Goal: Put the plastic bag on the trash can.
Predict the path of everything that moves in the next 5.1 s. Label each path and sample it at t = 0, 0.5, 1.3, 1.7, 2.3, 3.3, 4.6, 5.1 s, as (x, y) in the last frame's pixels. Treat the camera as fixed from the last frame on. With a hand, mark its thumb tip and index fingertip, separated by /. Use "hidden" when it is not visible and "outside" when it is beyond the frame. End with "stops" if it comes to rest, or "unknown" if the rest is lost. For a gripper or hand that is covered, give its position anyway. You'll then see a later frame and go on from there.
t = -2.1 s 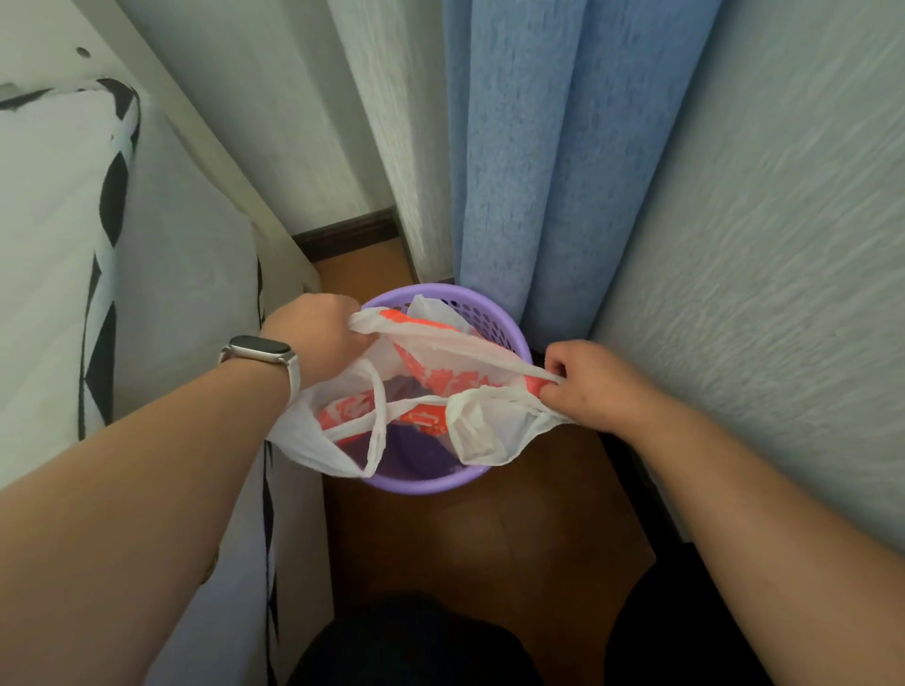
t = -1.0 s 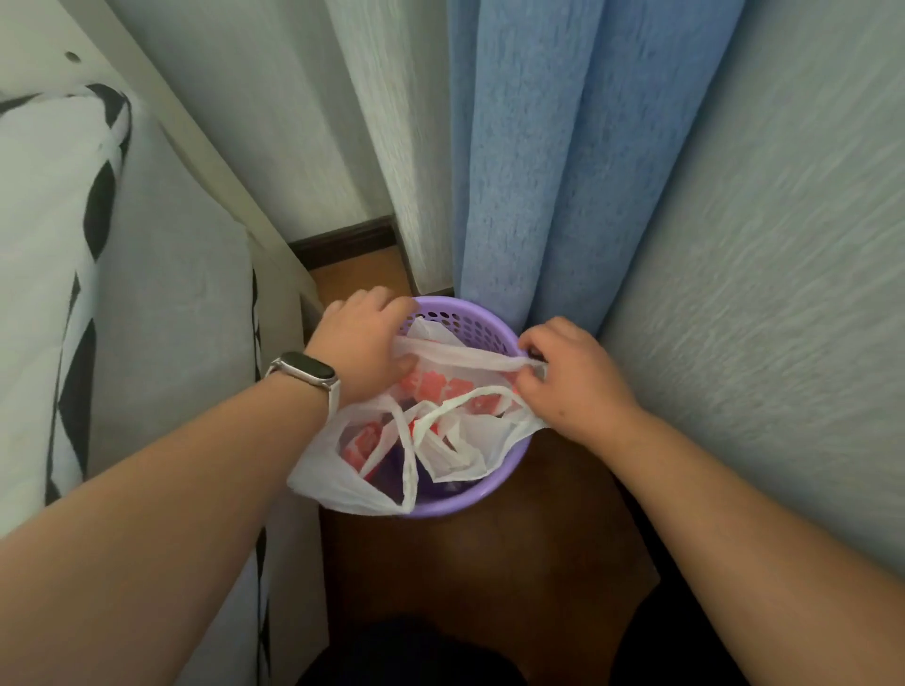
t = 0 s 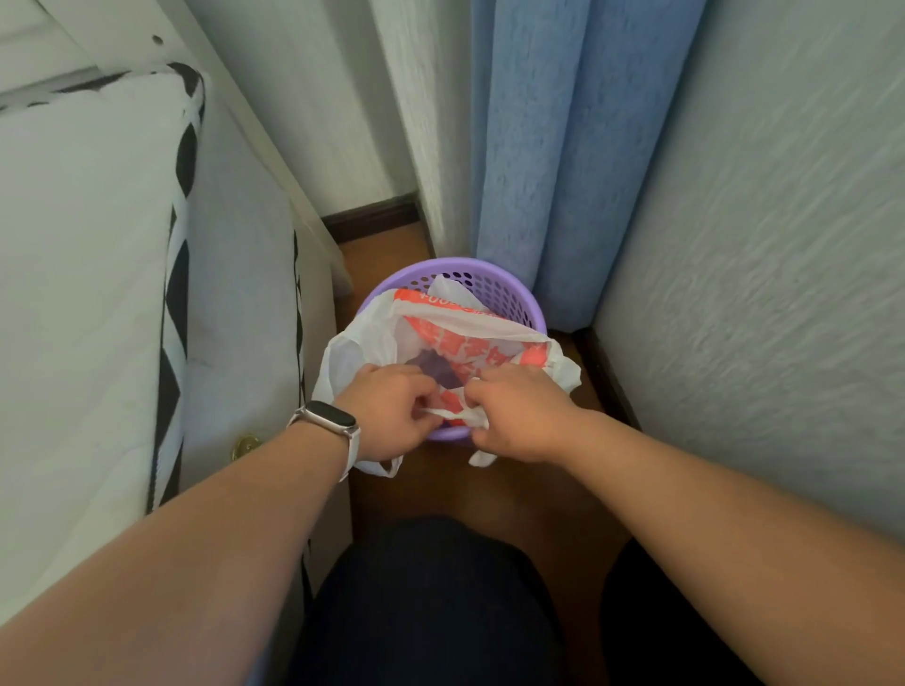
white plastic bag with red print: (445, 354) (448, 369) (450, 348) (458, 332) (466, 334) (471, 345) (475, 345) (477, 323)
purple perforated trash can: (450, 351) (450, 351) (450, 351) (450, 351) (450, 351) (450, 351) (459, 358) (474, 371)
left hand: (442, 414)/(439, 415) (409, 434)/(408, 432) (422, 327)/(414, 298) (417, 298)/(414, 258) (432, 299)/(427, 260) (452, 307)/(454, 264) (429, 424)/(433, 411) (456, 421)/(471, 380)
right hand: (462, 429)/(473, 417) (530, 426)/(517, 427) (486, 358)/(497, 305) (498, 341)/(523, 273) (516, 332)/(518, 279) (499, 318)/(500, 273) (494, 439)/(506, 439) (501, 401)/(495, 393)

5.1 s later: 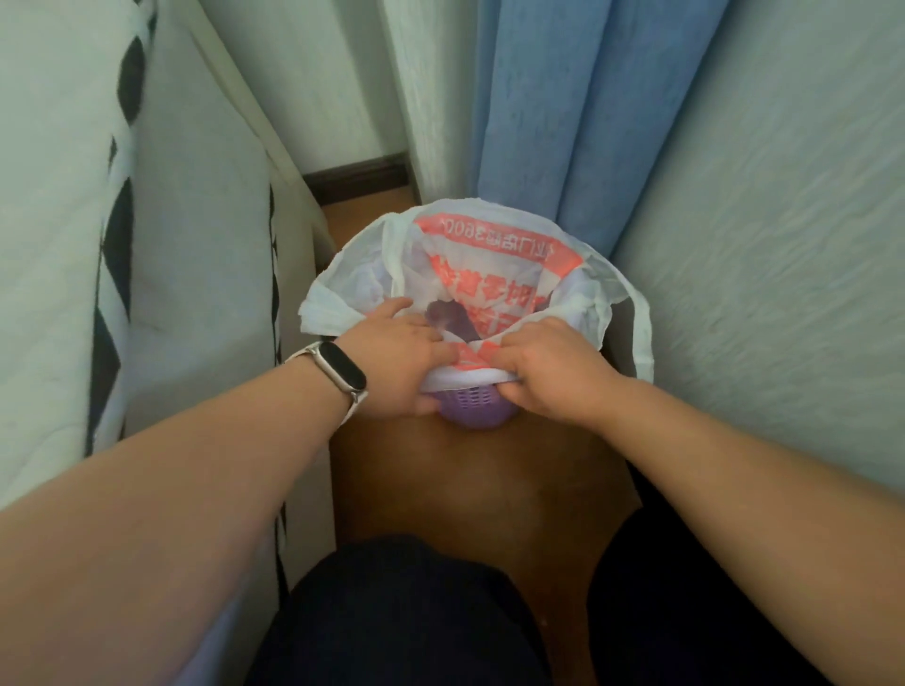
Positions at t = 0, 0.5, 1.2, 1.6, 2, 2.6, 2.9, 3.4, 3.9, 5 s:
white plastic bag with red print: (474, 294) (496, 266) (504, 232) (503, 233) (510, 246) (530, 222) (532, 215) (516, 217) (520, 227) (531, 209)
purple perforated trash can: (474, 347) (503, 369) (507, 325) (501, 321) (509, 332) (536, 340) (524, 313) (515, 311) (526, 331) (520, 311)
left hand: (449, 400)/(465, 356) (490, 322)/(504, 322) (461, 247)/(460, 256) (522, 256)/(524, 205) (508, 240)/(491, 246) (495, 183)/(491, 195) (519, 208)/(525, 171) (490, 194)/(481, 210) (507, 206)/(515, 191) (519, 204)/(523, 199)
right hand: (498, 380)/(490, 371) (488, 336)/(494, 324) (538, 256)/(556, 266) (529, 246)/(571, 278) (517, 246)/(550, 271) (579, 204)/(598, 233) (563, 214)/(589, 238) (570, 184)/(560, 201) (562, 218)/(577, 229) (554, 206)/(568, 217)

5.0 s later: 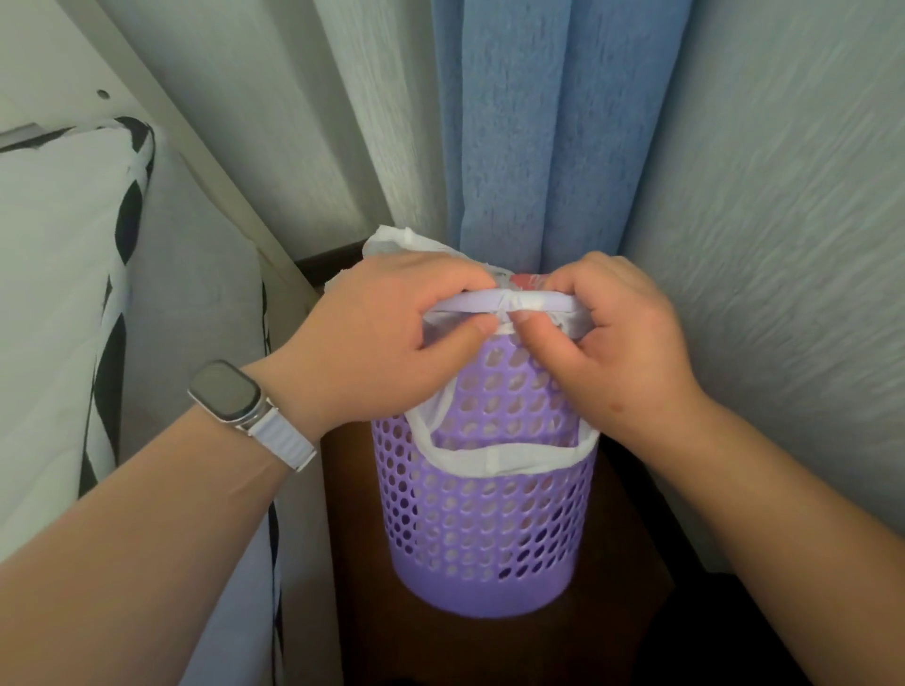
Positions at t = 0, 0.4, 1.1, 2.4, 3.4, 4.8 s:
white plastic bag with red print: (502, 307) (490, 312) (507, 309) (492, 321) (487, 298) (484, 295)
left hand: (489, 308)/(493, 299) (458, 295)/(453, 317) (486, 301)/(502, 286) (472, 301)/(463, 306) (486, 289)/(474, 291) (447, 292)/(466, 270)
right hand: (524, 303)/(541, 308) (530, 297)/(546, 279) (518, 305)/(540, 309) (522, 301)/(530, 287) (535, 299)/(511, 283) (528, 289)/(546, 294)

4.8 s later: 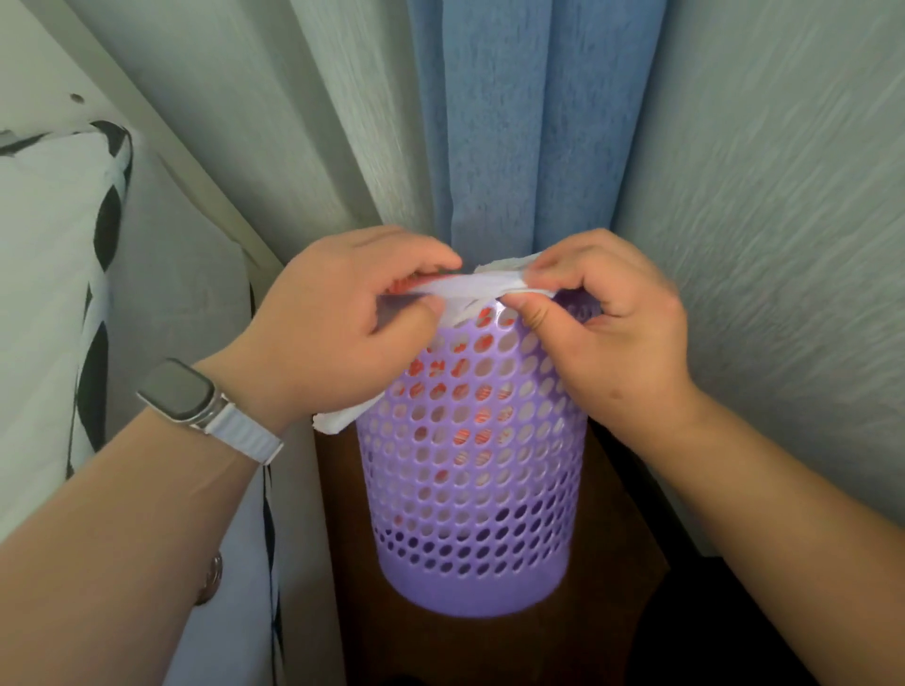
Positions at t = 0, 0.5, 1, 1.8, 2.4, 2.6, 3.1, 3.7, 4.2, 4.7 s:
white plastic bag with red print: (470, 291) (471, 298) (478, 294) (464, 289) (467, 293) (471, 297) (483, 303) (485, 273) (484, 284) (474, 264)
purple perforated trash can: (472, 446) (467, 448) (461, 441) (444, 428) (454, 436) (468, 448) (463, 445) (485, 462) (461, 426) (461, 418)
left hand: (432, 289)/(450, 267) (463, 304)/(457, 303) (431, 301)/(437, 307) (405, 292)/(415, 300) (416, 289)/(422, 303) (425, 296)/(428, 310) (486, 309)/(475, 298) (442, 273)/(436, 290) (457, 285)/(437, 294) (424, 264)/(412, 283)
right hand: (513, 284)/(531, 288) (486, 312)/(508, 318) (513, 292)/(509, 263) (524, 278)/(525, 291) (510, 288)/(545, 295) (505, 301)/(518, 287) (492, 310)/(504, 305) (545, 270)/(557, 275) (509, 288)/(527, 273) (533, 268)/(538, 237)

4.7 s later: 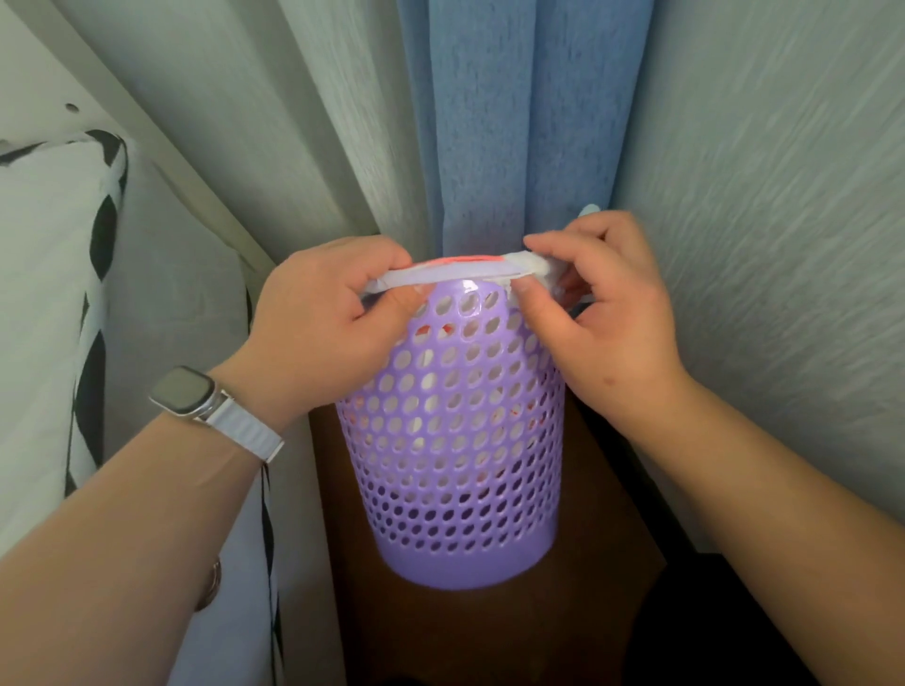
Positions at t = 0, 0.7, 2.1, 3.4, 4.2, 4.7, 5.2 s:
white plastic bag with red print: (467, 269) (497, 308) (488, 318) (470, 321) (478, 306) (479, 293) (482, 293)
purple perforated trash can: (455, 421) (455, 450) (445, 472) (452, 467) (488, 440) (461, 451) (473, 437)
left hand: (417, 269)/(406, 288) (488, 306)/(496, 291) (480, 314)/(467, 319) (456, 313)/(440, 326) (460, 328)/(459, 306) (442, 283)/(432, 296) (426, 278)/(418, 298)
right hand: (524, 272)/(530, 241) (487, 314)/(500, 299) (480, 323)/(497, 312) (489, 315)/(501, 311) (519, 296)/(535, 295) (504, 290)/(503, 279) (514, 281)/(522, 274)

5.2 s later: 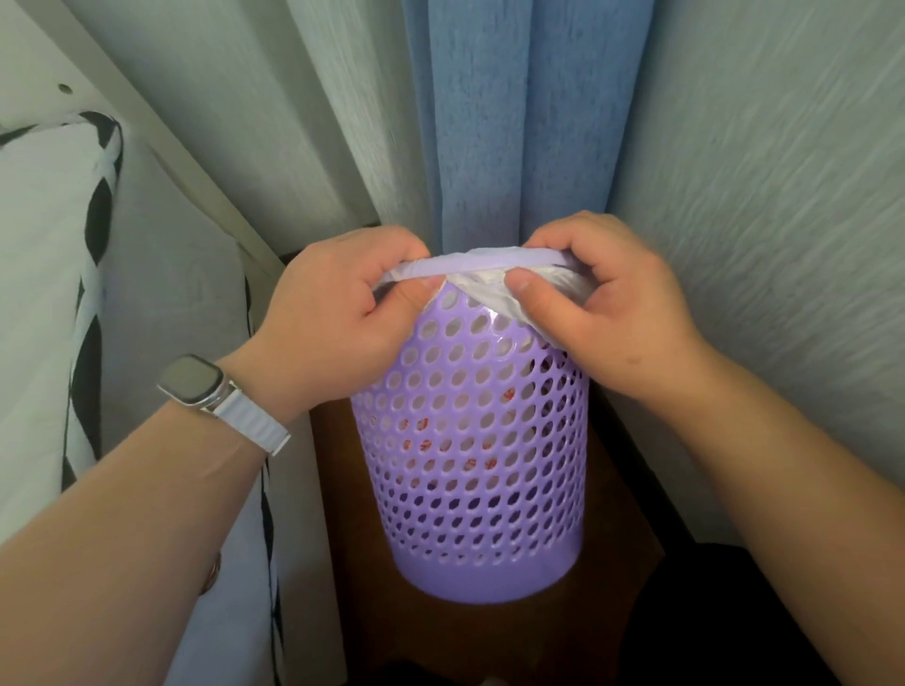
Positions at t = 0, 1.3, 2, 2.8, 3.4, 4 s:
purple perforated trash can: (474, 424) (480, 428) (478, 419) (475, 424) (457, 393) (480, 421)
left hand: (427, 262)/(419, 284) (454, 290)/(463, 266) (427, 255)/(420, 272) (467, 302)/(461, 292) (429, 282)/(420, 288) (449, 326)/(454, 282)
right hand: (517, 267)/(524, 260) (517, 277)/(540, 278) (507, 264)/(540, 240) (497, 300)/(516, 282) (520, 290)/(546, 234) (516, 288)/(540, 284)

